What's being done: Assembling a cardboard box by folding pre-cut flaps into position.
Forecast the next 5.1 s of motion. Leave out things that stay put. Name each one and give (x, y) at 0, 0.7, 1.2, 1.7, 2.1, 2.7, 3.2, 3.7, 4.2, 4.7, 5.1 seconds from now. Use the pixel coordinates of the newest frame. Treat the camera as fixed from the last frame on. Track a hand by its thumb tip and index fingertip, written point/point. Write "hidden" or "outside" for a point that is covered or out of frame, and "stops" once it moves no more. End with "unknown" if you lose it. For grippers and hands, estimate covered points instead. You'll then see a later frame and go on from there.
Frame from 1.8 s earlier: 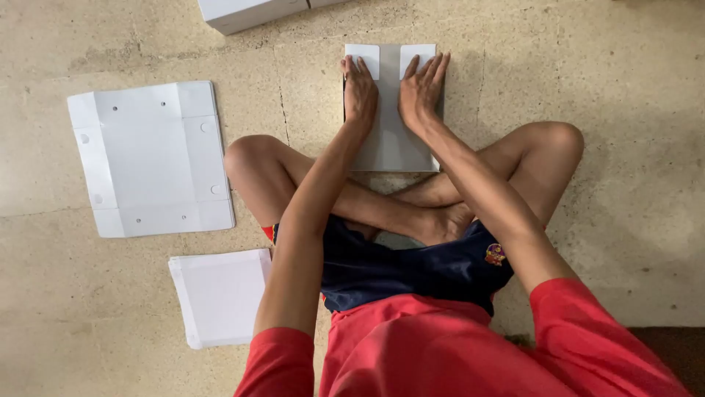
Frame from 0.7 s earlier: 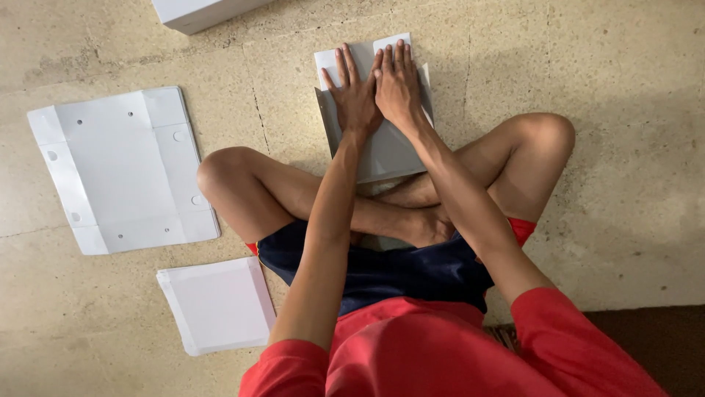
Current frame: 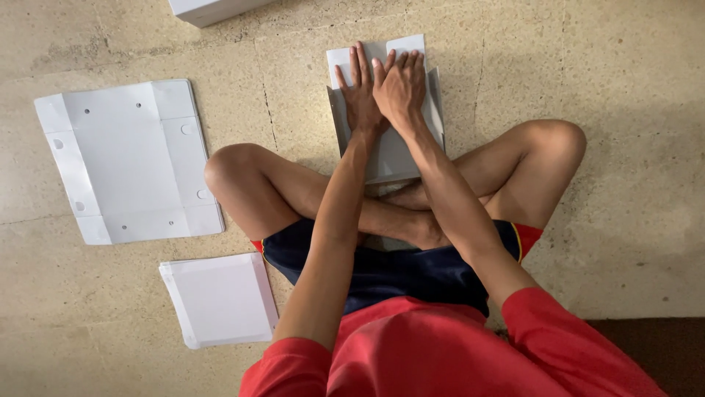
left hand: (397, 79)/(392, 49) (403, 81)/(388, 47) (392, 76)/(374, 54) (386, 86)/(367, 63) (395, 63)/(355, 43) (377, 60)/(345, 24) (361, 51)/(351, 39) (336, 99)/(337, 93) (329, 104)/(321, 71) (327, 106)/(330, 84) (331, 99)/(312, 67)
right hand: (376, 61)/(406, 51) (381, 57)/(405, 48) (385, 70)/(393, 50) (371, 74)/(368, 57) (381, 58)/(372, 46) (384, 55)/(395, 32) (394, 30)/(412, 20) (429, 69)/(425, 49) (424, 92)/(428, 48) (423, 89)/(415, 63) (420, 91)/(424, 40)

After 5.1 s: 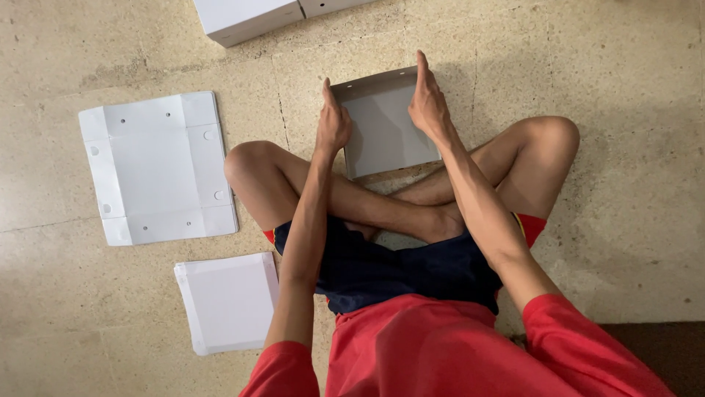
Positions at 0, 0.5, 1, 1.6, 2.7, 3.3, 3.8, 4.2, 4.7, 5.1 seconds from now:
left hand: (341, 108)/(323, 79) (337, 109)/(338, 85) (339, 111)/(342, 95) (338, 110)/(330, 77) (337, 112)/(335, 88) (339, 111)/(326, 76) (341, 128)/(326, 86) (342, 123)/(330, 82) stops
right hand: (420, 97)/(421, 51) (423, 96)/(413, 65) (424, 92)/(413, 74) (422, 94)/(418, 55) (422, 92)/(420, 56) (429, 105)/(431, 62) (429, 105)/(433, 65) (428, 107)/(434, 66) (429, 107)/(435, 66) (433, 109)/(441, 68)

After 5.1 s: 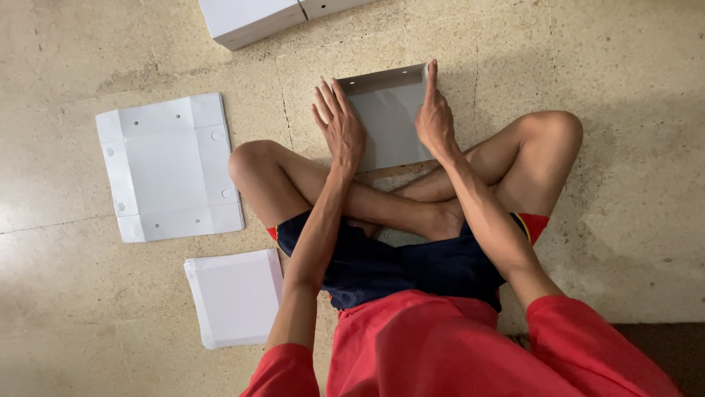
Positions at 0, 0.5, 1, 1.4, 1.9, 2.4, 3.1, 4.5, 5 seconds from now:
gray and white cardboard box: (388, 117) (385, 119) (385, 117) (385, 117) (385, 117) (388, 116) (387, 120) (373, 98) (376, 84)
left hand: (343, 116)/(332, 81) (429, 75)/(427, 83) (431, 78)/(426, 78) (426, 84)/(424, 77) (422, 84)/(425, 77) (426, 87)/(424, 73) (427, 100)/(425, 77) (435, 82)/(426, 80) (398, 133)/(413, 134)
right hand: (429, 104)/(435, 63) (422, 100)/(427, 81) (432, 90)/(424, 79) (430, 83)/(423, 77) (432, 76)/(430, 87) (433, 75)/(427, 79) (429, 77)/(431, 97) (421, 113)/(422, 116) (460, 79)/(462, 70)

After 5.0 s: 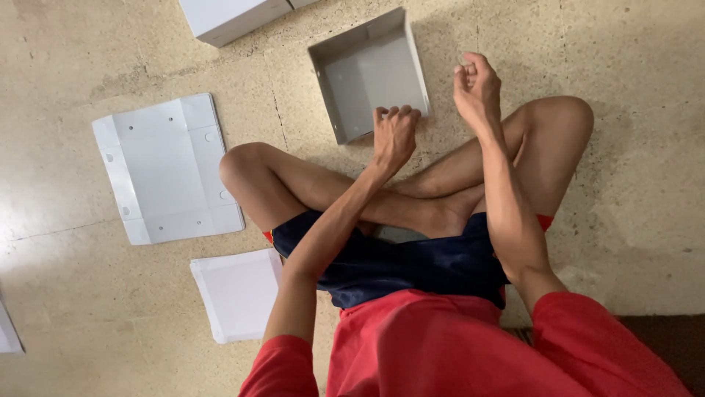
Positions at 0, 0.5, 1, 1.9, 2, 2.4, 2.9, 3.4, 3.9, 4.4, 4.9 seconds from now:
gray and white cardboard box: (369, 76) (378, 86) (370, 101) (369, 100) (369, 100) (369, 99) (368, 99) (366, 99) stops
left hand: (396, 128)/(411, 128) (344, 155)/(363, 148) (337, 147)/(331, 147) (334, 147)/(327, 147) (332, 146)/(327, 148) (336, 145)/(329, 151) (334, 149)/(327, 151) (330, 132)/(318, 123) (418, 138)/(418, 122) (421, 140)/(419, 124) (418, 135)/(417, 120)
right hand: (458, 68)/(461, 56) (440, 83)/(443, 63) (422, 117)/(428, 127) (420, 114)/(429, 128) (421, 114)/(429, 128) (420, 114)/(428, 127) (420, 113)/(428, 127) (423, 112)/(424, 122) (414, 110)/(418, 120) (419, 118)/(427, 127) (418, 114)/(424, 125)

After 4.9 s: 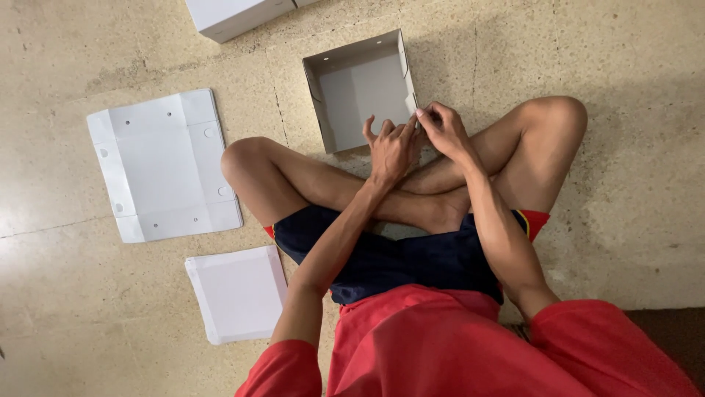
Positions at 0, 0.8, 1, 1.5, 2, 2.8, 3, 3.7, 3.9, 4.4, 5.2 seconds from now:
gray and white cardboard box: (361, 92) (355, 81) (354, 80) (353, 79) (351, 79) (365, 98) (366, 99) (373, 104) stops
left hand: (415, 130)/(414, 116) (403, 122)/(402, 113) (403, 123)/(402, 111) (405, 123)/(406, 110) (405, 125)/(408, 117) (340, 131)/(306, 101) (335, 146)/(329, 147) (339, 152)/(331, 157) (337, 151)/(330, 156) (338, 148)/(330, 152) (339, 147)/(332, 159)
right hand: (415, 110)/(420, 121) (415, 110)/(417, 118) (414, 106)/(415, 115) (413, 105)/(412, 115) (403, 112)/(408, 122) (421, 122)/(429, 128) (421, 121)/(430, 130) (421, 132)/(436, 134) (419, 133)/(436, 133) (422, 131)/(435, 133) (418, 130)/(436, 138)

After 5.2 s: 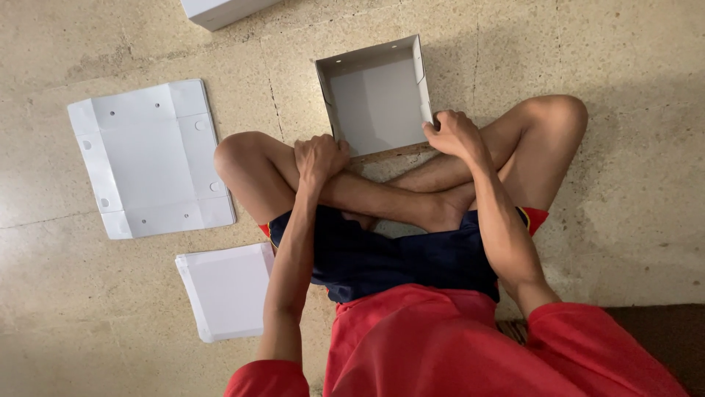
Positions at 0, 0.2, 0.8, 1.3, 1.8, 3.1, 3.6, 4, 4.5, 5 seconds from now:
left hand: (340, 143)/(332, 155) (339, 148)/(332, 154) (338, 146)/(331, 151) (337, 144)/(332, 151) (334, 131)/(335, 144) (326, 75)/(328, 75) (324, 81)/(329, 77) (324, 73)/(330, 77) stops
right hand: (422, 128)/(440, 136) (428, 131)/(440, 136) (426, 130)/(438, 131) (428, 127)/(440, 132) (428, 106)/(436, 129) (432, 51)/(429, 46) (431, 45)/(428, 46) stops

